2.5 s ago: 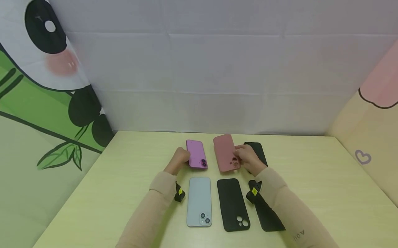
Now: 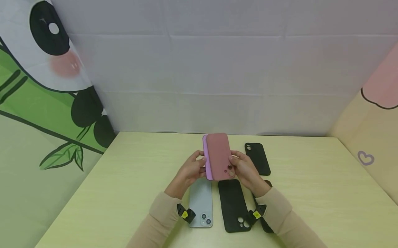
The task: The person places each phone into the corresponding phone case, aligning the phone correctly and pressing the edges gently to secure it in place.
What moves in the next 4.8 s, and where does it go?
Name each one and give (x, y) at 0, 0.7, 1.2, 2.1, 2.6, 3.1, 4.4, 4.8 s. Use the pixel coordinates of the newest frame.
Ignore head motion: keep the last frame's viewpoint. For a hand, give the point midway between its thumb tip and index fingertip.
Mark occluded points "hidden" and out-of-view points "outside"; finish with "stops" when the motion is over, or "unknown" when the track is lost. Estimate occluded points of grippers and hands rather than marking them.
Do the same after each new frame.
pink phone case: (220, 156) (219, 155) (221, 152) (219, 150) (222, 155) (222, 154) (223, 150) (220, 148)
left hand: (202, 156) (204, 154) (209, 152) (207, 150) (210, 153) (209, 154) (201, 154) (197, 148)
right hand: (223, 154) (221, 152) (223, 150) (223, 145) (227, 141) (230, 144) (233, 139) (232, 147)

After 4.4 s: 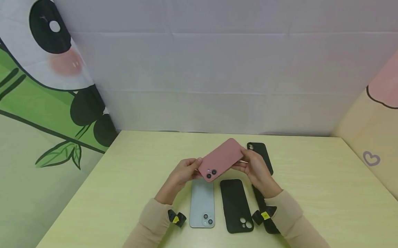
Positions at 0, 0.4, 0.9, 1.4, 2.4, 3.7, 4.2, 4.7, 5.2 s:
left hand: (198, 162) (194, 156) (198, 156) (200, 160) (190, 154) (199, 154) (203, 154) (200, 150) (205, 151)
right hand: (232, 149) (231, 158) (235, 158) (237, 157) (228, 167) (235, 159) (235, 159) (226, 166) (225, 161)

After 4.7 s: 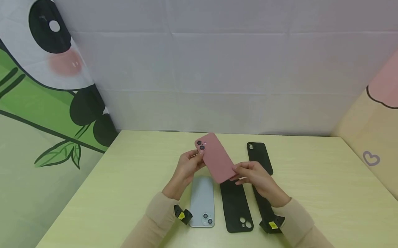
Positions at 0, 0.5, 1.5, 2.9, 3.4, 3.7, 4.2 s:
pink phone case: (216, 158) (220, 164) (224, 162) (217, 169) stops
left hand: (199, 151) (204, 152) (210, 168) (204, 173) stops

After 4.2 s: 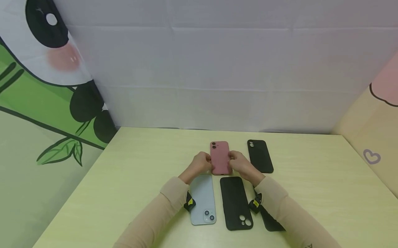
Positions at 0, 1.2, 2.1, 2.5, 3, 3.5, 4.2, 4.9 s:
pink phone case: (221, 158) (230, 145) stops
black phone case: (236, 203) (236, 203) (243, 195) (243, 194) (241, 192) (242, 192) stops
left hand: (207, 166) (203, 170) (209, 176) (208, 177) (208, 177) (206, 176) (200, 176) (195, 172)
right hand: (223, 157) (231, 168) (229, 180) (228, 178) (231, 174) (232, 171) (236, 174) (237, 170)

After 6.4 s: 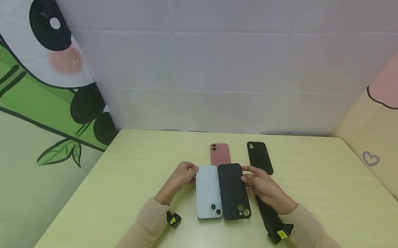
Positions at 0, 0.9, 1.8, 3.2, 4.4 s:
black phone case: (234, 192) (231, 187) (227, 188) (223, 192) (225, 189)
left hand: (193, 169) (198, 163) (203, 164) (205, 168) (207, 165)
right hand: (235, 172) (232, 169) (229, 172) stops

